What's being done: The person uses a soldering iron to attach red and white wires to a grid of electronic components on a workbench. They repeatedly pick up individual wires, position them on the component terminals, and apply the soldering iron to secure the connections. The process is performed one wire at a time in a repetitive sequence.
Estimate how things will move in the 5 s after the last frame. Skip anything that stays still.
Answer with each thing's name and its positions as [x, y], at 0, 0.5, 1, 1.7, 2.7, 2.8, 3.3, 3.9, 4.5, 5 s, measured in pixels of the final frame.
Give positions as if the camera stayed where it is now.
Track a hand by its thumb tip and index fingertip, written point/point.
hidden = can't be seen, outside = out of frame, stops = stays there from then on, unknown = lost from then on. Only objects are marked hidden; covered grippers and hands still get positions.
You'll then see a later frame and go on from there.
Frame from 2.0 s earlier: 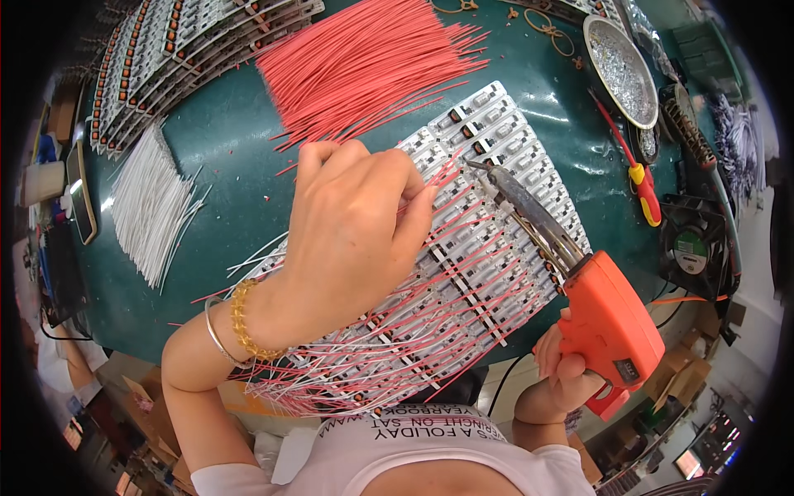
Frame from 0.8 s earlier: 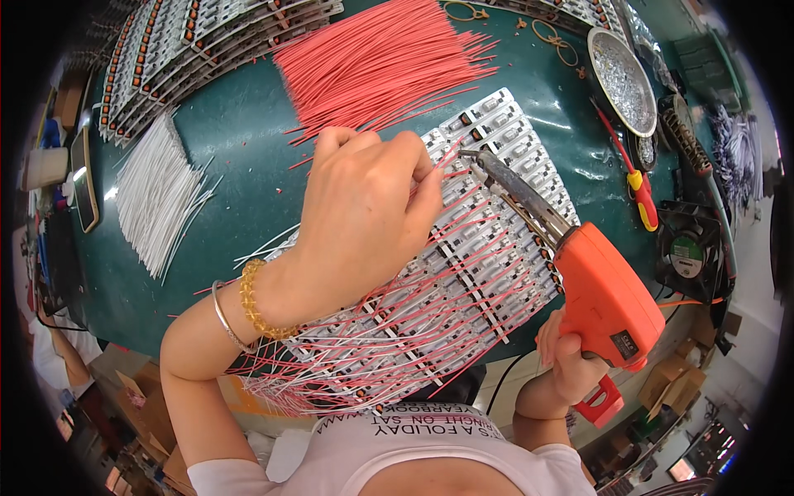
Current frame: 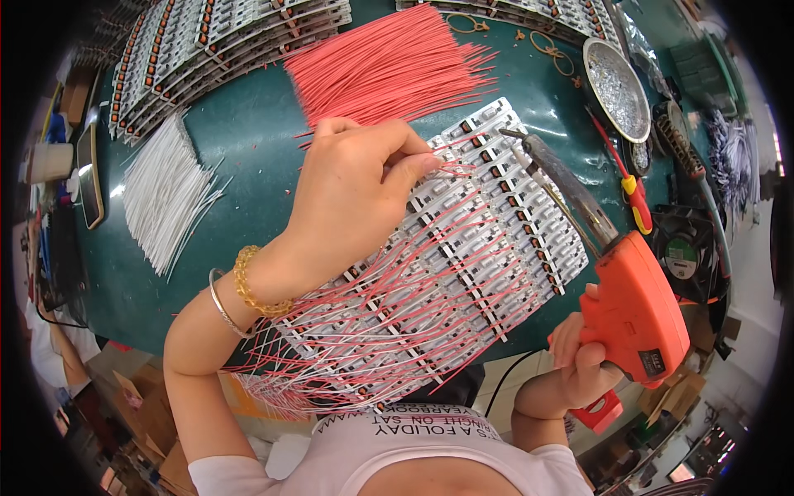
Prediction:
orange soldering gun: [630, 267] [616, 244] [613, 238] [618, 238] [594, 233] [593, 232] [602, 238] [636, 272] [638, 281] [688, 170]
few red wires: [439, 151] [438, 149] [449, 160] [452, 181] [387, 165] [386, 165] [387, 166] [374, 132] hidden hidden
left hand: [426, 171]/[419, 166] [432, 164]/[420, 166] [430, 176]/[426, 167] [436, 185]/[439, 176] [416, 160]/[398, 158] [416, 160]/[398, 158] [417, 162]/[399, 159] [353, 127]/[352, 122] [187, 191]/[179, 192] [176, 180]/[172, 186]
right hand: [594, 348]/[599, 278] [595, 330]/[594, 261] [593, 327]/[590, 261] [599, 325]/[590, 260] [582, 311]/[572, 262] [581, 308]/[570, 265] [582, 317]/[580, 263] [605, 346]/[599, 281] [609, 352]/[614, 290] [663, 208]/[659, 212]

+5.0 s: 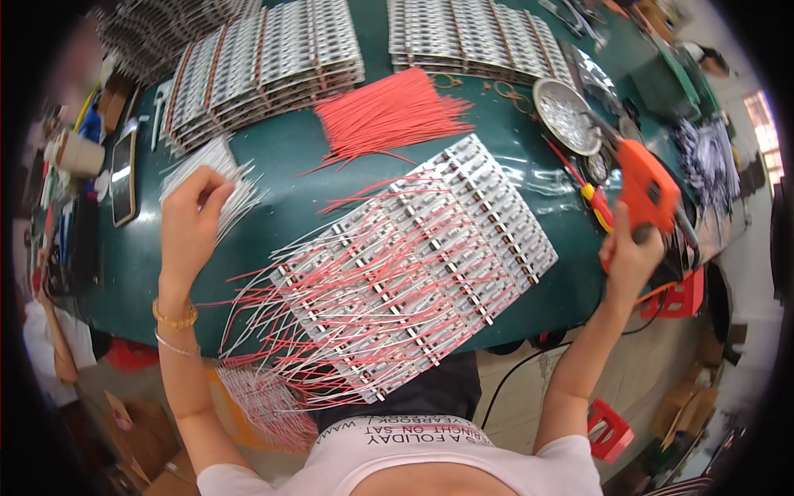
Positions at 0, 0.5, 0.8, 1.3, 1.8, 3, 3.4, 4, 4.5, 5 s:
orange soldering gun: [636, 164] [589, 205] [553, 214] [558, 226] [547, 230] [552, 228] [567, 232] [554, 239] [559, 245] [575, 254]
small bunch of white wires: [230, 182] [401, 162] [408, 166] [408, 165] [410, 166] [410, 166] [408, 160] [413, 183] [415, 184] [407, 193]
left hand: [223, 185]/[218, 190] [414, 164]/[398, 168] [417, 166]/[401, 172] [417, 165]/[401, 170] [417, 168]/[400, 172] [418, 169]/[401, 171] [412, 160]/[396, 162] [422, 181]/[405, 185] [425, 182]/[405, 184] [428, 182]/[412, 188]
right hand: [620, 201]/[619, 207] [576, 276]/[571, 239] [535, 281]/[547, 250] [527, 296]/[550, 257] [513, 303]/[538, 268] [526, 288]/[545, 258] [546, 292]/[554, 258] [534, 302]/[546, 270] [521, 316]/[543, 278] [561, 309]/[558, 275]

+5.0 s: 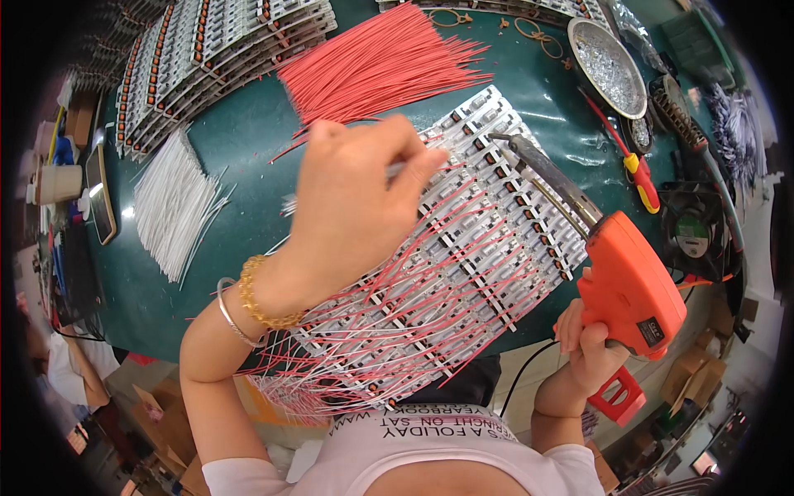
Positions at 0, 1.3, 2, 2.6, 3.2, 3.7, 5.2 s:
orange soldering gun: [618, 247] [600, 247] [601, 261] [602, 269] [624, 292] [605, 279] [606, 298]
small bunch of white wires: [403, 171] [436, 155] [437, 181] [436, 180] [451, 184] [452, 180] [456, 205]
left hand: [430, 154]/[410, 164] [444, 159]/[424, 173] [445, 187]/[424, 193] [444, 186]/[423, 195] [454, 196]/[444, 194] [464, 189]/[450, 191] [464, 200]/[450, 212]
right hand: [598, 324]/[593, 264] [572, 329]/[584, 271] [579, 336]/[580, 284] [575, 343]/[582, 284] [599, 363]/[591, 300] [583, 353]/[577, 299] [584, 368]/[581, 311]

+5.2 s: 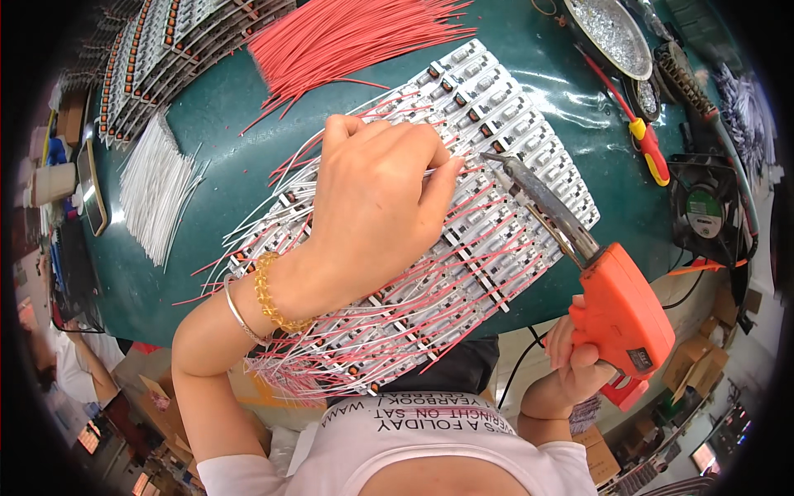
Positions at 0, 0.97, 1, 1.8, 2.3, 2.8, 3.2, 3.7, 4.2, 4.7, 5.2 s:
orange soldering gun: [613, 277] [616, 289] [617, 289] [607, 303] [612, 311] [593, 306] [596, 312] [608, 325] [589, 320] [601, 331] [603, 337]
small bunch of white wires: [442, 167] [437, 163] [438, 163] [458, 180] [465, 179] [472, 199] [471, 195] [492, 202] [483, 210] [484, 208] [494, 222]
left hand: [450, 163]/[434, 175] [446, 161]/[430, 171] [446, 160]/[430, 169] [460, 178]/[449, 183] [466, 185]/[454, 188] [472, 198]/[462, 204] [470, 198]/[461, 201] [479, 210]/[476, 211] [482, 210]/[475, 211] [481, 210]/[474, 206] [484, 224]/[482, 228]
right hand: [587, 354]/[585, 291] [583, 364]/[583, 292] [585, 364]/[583, 292] [564, 373]/[575, 307] [579, 375]/[584, 306] [548, 371]/[559, 323] [552, 378]/[555, 329] [581, 387]/[582, 317] [545, 382]/[552, 336] [565, 391]/[577, 321] [574, 394]/[575, 328]

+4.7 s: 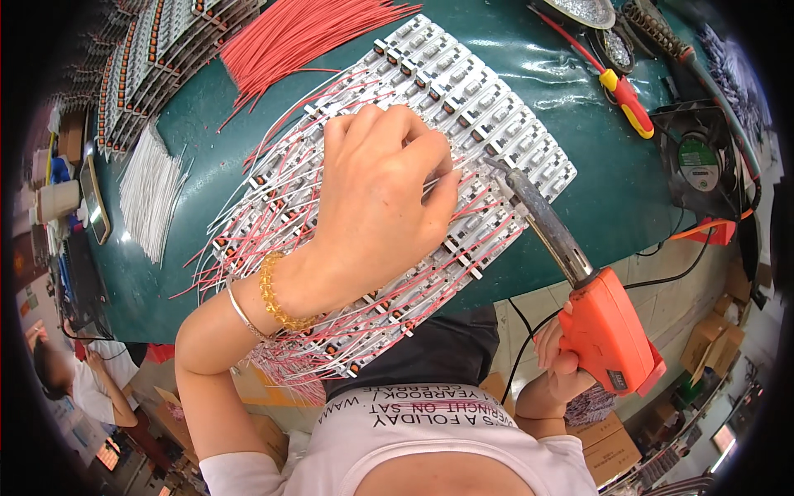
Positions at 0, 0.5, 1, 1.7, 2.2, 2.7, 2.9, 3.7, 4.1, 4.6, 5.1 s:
orange soldering gun: [599, 301] [603, 309] [584, 306] [594, 303] [624, 302] [623, 314] [619, 316] [594, 323] [608, 324] [602, 333] [595, 336]
small bunch of white wires: [448, 174] [458, 186] [462, 190] [461, 188] hidden hidden hidden hidden hidden hidden hidden
small bunch of white wires: hidden hidden hidden hidden hidden [173, 180] [406, 216] [475, 198] [474, 196] [482, 217] [486, 216]
left hand: [446, 177]/[436, 172] [450, 190]/[445, 193] [451, 188]/[445, 197] [453, 188]/[446, 195] [160, 182]/[154, 181] [176, 181]/[175, 177] [417, 207]/[405, 207] [468, 205]/[455, 209] [468, 203]/[456, 211] [473, 220]/[466, 231] [474, 218]/[465, 233]
right hand: [562, 369]/[574, 293] [574, 374]/[573, 302] [545, 369]/[546, 330] [559, 368]/[569, 295] [589, 366]/[590, 291] [585, 377]/[585, 301] [579, 381]/[582, 303] [551, 384]/[541, 349] [566, 384]/[577, 315] [566, 393]/[568, 329] [554, 390]/[542, 357]

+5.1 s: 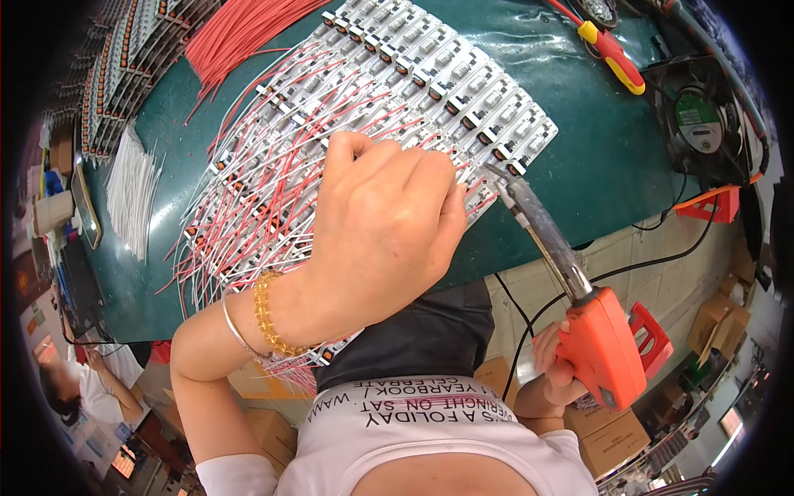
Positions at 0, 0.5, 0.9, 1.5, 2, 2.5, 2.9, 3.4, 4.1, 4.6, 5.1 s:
orange soldering gun: [597, 319] [614, 324] [601, 324] [608, 326] [638, 308] [630, 299] [616, 305] [593, 291] [620, 288] [633, 286] [582, 285]
white circuit board panel: [356, 164] [356, 164] [356, 164] [356, 164] [356, 164] [356, 164] [356, 164] [356, 164] [356, 164] [360, 186] [365, 190]
small bunch of white wires: [460, 185] [463, 183] [479, 195] [480, 194] [157, 178] hidden hidden hidden hidden hidden hidden
left hand: [448, 188]/[435, 205] [448, 186]/[445, 199] [464, 204]/[455, 218] [467, 203]/[455, 219] [162, 191]/[158, 191] [353, 155]/[358, 141] [413, 160]/[415, 156] [418, 155]/[418, 153] [397, 135]/[392, 125] [280, 197]/[241, 148] [285, 179]/[253, 144]
right hand: [551, 379]/[540, 341] [575, 380]/[573, 305] [564, 382]/[545, 351] [565, 388]/[564, 331] [598, 371]/[598, 288] [583, 369]/[588, 284] [569, 377]/[571, 289] [556, 359]/[545, 326] [576, 360]/[574, 277] [585, 354]/[583, 262] [497, 308]/[506, 288]

